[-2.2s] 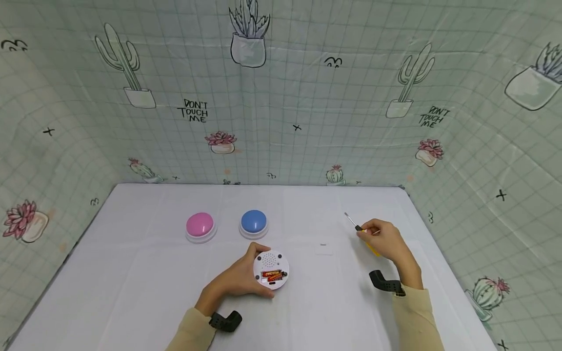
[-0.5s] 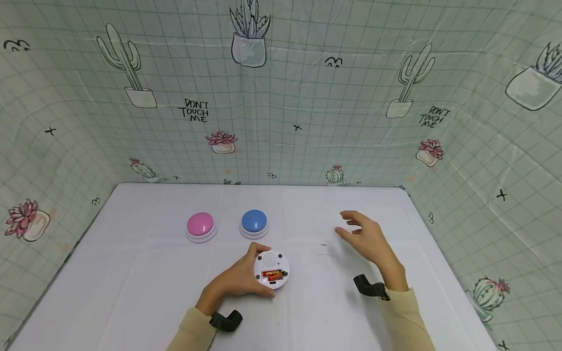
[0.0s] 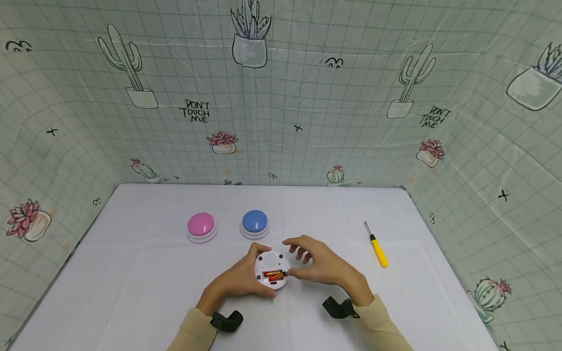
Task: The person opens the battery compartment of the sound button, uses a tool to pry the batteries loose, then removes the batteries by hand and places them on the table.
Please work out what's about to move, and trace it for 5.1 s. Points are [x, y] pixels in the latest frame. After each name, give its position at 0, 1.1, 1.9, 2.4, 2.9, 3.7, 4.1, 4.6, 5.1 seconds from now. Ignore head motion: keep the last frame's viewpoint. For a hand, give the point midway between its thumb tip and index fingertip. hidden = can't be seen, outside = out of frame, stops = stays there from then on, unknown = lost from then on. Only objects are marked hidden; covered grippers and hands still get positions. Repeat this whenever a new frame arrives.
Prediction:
red battery: [277, 278] [278, 279] [291, 260] [315, 238] [322, 230] [321, 238] stops
right hand: [288, 257] [286, 277] [300, 260] [321, 240] [327, 231] [327, 237] stops

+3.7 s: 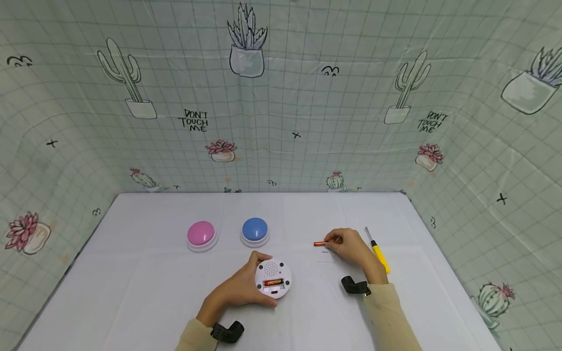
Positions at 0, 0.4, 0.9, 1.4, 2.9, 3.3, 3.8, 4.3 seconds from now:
right hand: [327, 242] [326, 243] [329, 245] [329, 244] [280, 277] [280, 279] [281, 280] [289, 274]

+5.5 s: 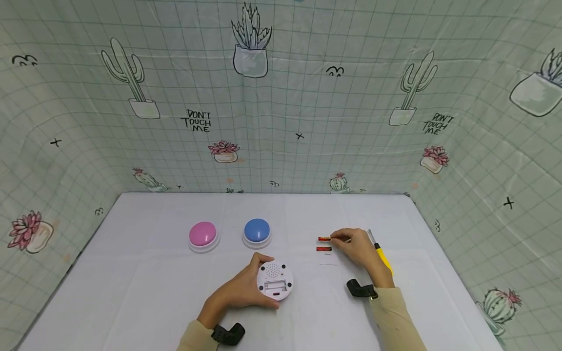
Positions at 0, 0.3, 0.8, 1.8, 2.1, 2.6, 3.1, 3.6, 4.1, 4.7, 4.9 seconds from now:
white sound button with open battery compartment: [275, 280] [275, 280] [275, 279] [275, 280] [273, 277] [273, 276] [273, 275] [277, 271] [282, 269] [293, 250] [294, 245]
left hand: [278, 277] [278, 277] [278, 277] [278, 276] [276, 275] [276, 274] [276, 273] [275, 269] [279, 267] [289, 250] [289, 244]
right hand: [332, 238] [331, 239] [330, 240] [331, 238] [327, 232] [295, 244] [279, 270] [283, 268] [289, 264] [300, 247] [300, 242]

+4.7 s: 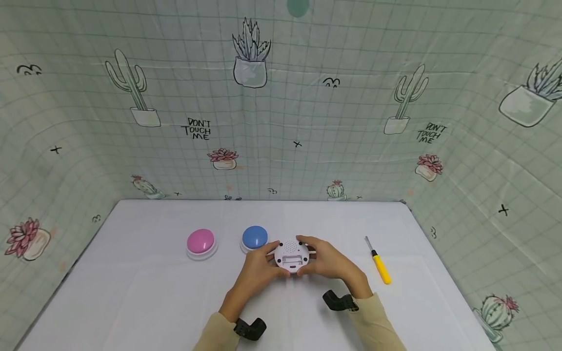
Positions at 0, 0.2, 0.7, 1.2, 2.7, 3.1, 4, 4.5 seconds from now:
white sound button with open battery compartment: [292, 256] [292, 251] [292, 245] [293, 242] [289, 239] stops
left hand: [287, 256] [287, 250] [287, 245] [288, 241] [258, 230] [251, 231] [243, 233] [242, 231]
right hand: [298, 253] [298, 248] [298, 243] [301, 241] [304, 230] [303, 227] [283, 230] [271, 228]

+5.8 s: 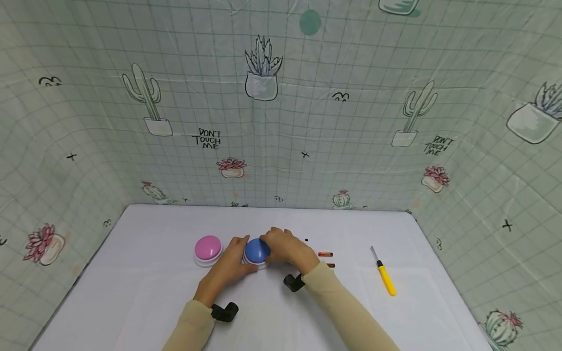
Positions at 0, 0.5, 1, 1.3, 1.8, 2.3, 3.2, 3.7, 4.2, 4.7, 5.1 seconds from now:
blue sound button with white base: [256, 253] [256, 276] [270, 295] [276, 298] [275, 299] [276, 301] [278, 291] [277, 293] [276, 300] stops
left hand: [257, 250] [258, 273] [270, 293] [275, 297] [274, 297] [272, 297] [270, 281] [270, 286] [270, 285] [276, 291] [284, 298]
right hand: [265, 251] [264, 273] [276, 290] [281, 295] [283, 298] [282, 299] [284, 291] stops

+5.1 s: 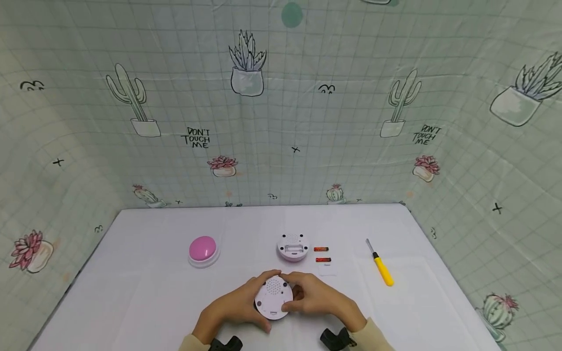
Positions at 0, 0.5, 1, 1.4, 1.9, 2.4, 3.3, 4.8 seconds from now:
right hand: [282, 289] [285, 292] [326, 248] [375, 230] [380, 243] [376, 254] [375, 258] [372, 257]

